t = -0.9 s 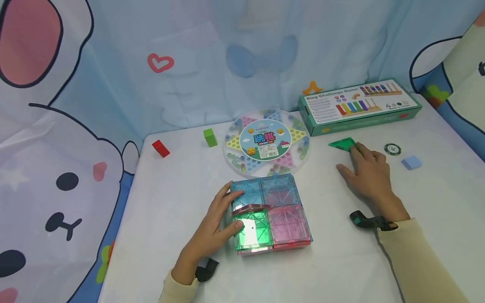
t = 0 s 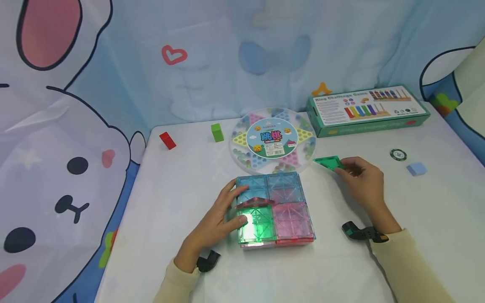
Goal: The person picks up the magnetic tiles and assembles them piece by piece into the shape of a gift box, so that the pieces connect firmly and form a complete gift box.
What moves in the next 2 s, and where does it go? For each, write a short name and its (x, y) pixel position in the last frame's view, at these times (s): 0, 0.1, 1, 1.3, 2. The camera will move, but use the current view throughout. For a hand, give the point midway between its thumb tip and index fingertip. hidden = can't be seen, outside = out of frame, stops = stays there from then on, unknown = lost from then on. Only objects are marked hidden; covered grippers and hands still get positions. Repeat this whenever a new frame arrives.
green triangular magnetic tile: (330, 162) (321, 162) (283, 193) (284, 197) hidden
right hand: (345, 165) (335, 169) (297, 195) (298, 198) unknown

